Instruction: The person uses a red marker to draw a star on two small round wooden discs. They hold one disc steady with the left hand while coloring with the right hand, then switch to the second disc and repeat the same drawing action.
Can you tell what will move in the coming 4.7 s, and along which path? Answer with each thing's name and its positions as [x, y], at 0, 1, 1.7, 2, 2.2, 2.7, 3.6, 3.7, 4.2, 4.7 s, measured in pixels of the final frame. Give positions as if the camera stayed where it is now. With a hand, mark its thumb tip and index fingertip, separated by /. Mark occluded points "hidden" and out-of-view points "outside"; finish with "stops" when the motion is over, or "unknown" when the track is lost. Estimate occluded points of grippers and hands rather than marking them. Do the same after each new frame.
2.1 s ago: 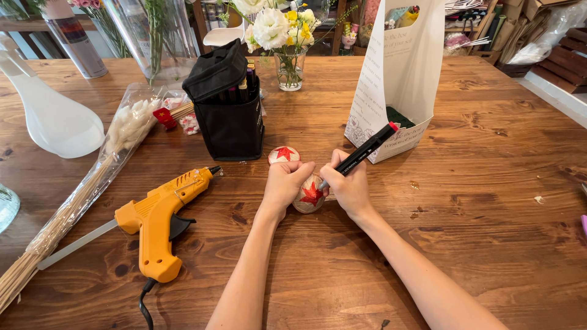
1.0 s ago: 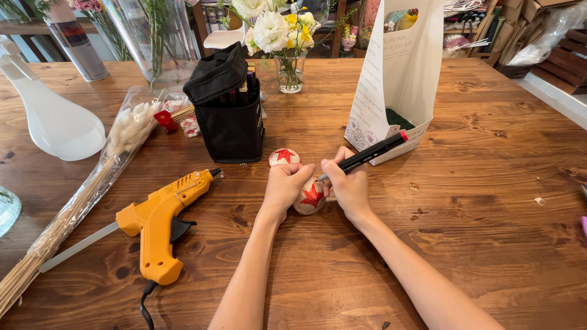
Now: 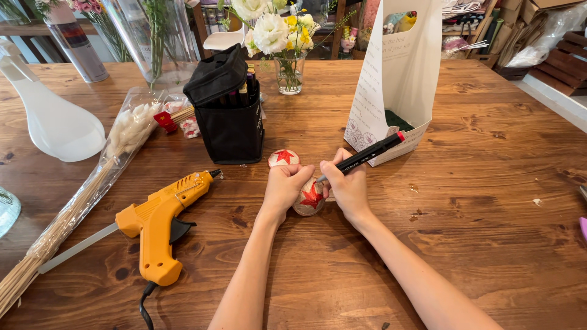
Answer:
black marker with red end: [363, 157] [364, 157] [363, 158] [363, 157] [363, 158] [387, 163] [382, 163] [388, 163] [376, 164] [370, 166]
round wooden disc with red star: [310, 198] [310, 197] [309, 198] [309, 198] [310, 198] [316, 181] [318, 181] [319, 183] [316, 189] [314, 189]
left hand: [312, 172]/[311, 182] [312, 172]/[311, 182] [311, 173]/[311, 182] [312, 172]/[311, 182] [312, 172]/[311, 182] [305, 157]/[308, 171] [307, 161]/[313, 169] [308, 163]/[312, 171] [316, 166]/[316, 174] [314, 167]/[314, 176]
right hand: [322, 163]/[332, 172] [322, 163]/[333, 172] [322, 164]/[332, 173] [321, 164]/[332, 172] [320, 166]/[330, 173] [348, 147]/[355, 164] [343, 150]/[348, 160] [346, 150]/[353, 154] [327, 165]/[338, 172] [320, 172]/[331, 177]

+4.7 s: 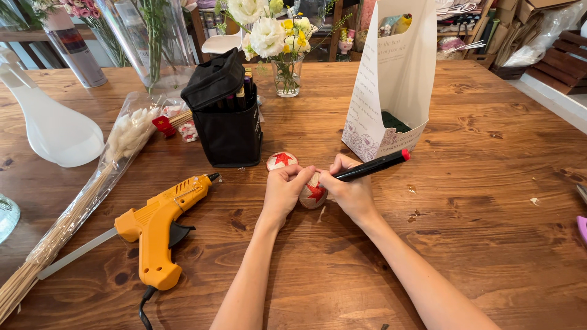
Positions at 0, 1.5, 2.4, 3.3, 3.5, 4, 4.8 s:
black marker with red end: [368, 168] [370, 165] [370, 165] [370, 165] [370, 165] [370, 165] [363, 179]
round wooden disc with red star: [313, 192] [314, 191] [314, 192] [314, 191] [315, 191] [315, 192] [303, 161]
left hand: [312, 169]/[313, 179] [312, 169]/[312, 179] [312, 169]/[313, 179] [313, 169]/[314, 178] [313, 170]/[314, 179] [313, 169]/[314, 179] [281, 156]/[290, 156]
right hand: [318, 174]/[330, 179] [328, 170]/[337, 176] [328, 168]/[335, 172] [329, 167]/[336, 172] [328, 167]/[336, 173] [331, 167]/[338, 171] [326, 162]/[332, 161]

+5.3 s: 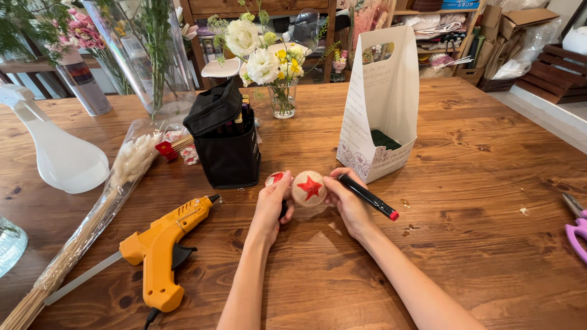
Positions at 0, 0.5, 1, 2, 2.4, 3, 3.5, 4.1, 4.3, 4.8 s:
black marker with red end: [365, 195] [362, 200] [378, 194] [362, 194] [363, 191] stops
round wooden disc with red star: [309, 188] [307, 199] [307, 190] [303, 198] stops
left hand: [288, 176]/[296, 186] [298, 184]/[303, 191] [293, 183]/[299, 187] stops
right hand: [326, 176]/[333, 174] [323, 174]/[322, 172] [340, 175]/[343, 172] [313, 185]/[326, 190] [319, 188]/[329, 193] stops

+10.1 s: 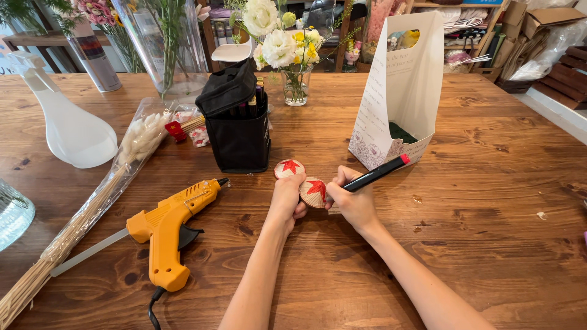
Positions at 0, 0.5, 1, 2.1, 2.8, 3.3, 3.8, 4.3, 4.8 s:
black marker with red end: [370, 177] [384, 187] [379, 183] [379, 185] [373, 178] stops
round wooden disc with red star: [314, 192] [309, 170] [312, 179] [315, 189] [312, 196] stops
left hand: [304, 174]/[309, 181] [292, 161]/[299, 167] [295, 161]/[301, 172] [304, 165]/[310, 178] [304, 176]/[309, 183] [307, 174]/[311, 184] [306, 173]/[311, 183] [307, 174]/[312, 186] [307, 175]/[311, 188]
right hand: [328, 187]/[337, 193] [358, 155]/[339, 169] [328, 171]/[335, 165] [342, 169]/[343, 167] [331, 174]/[342, 183] stops

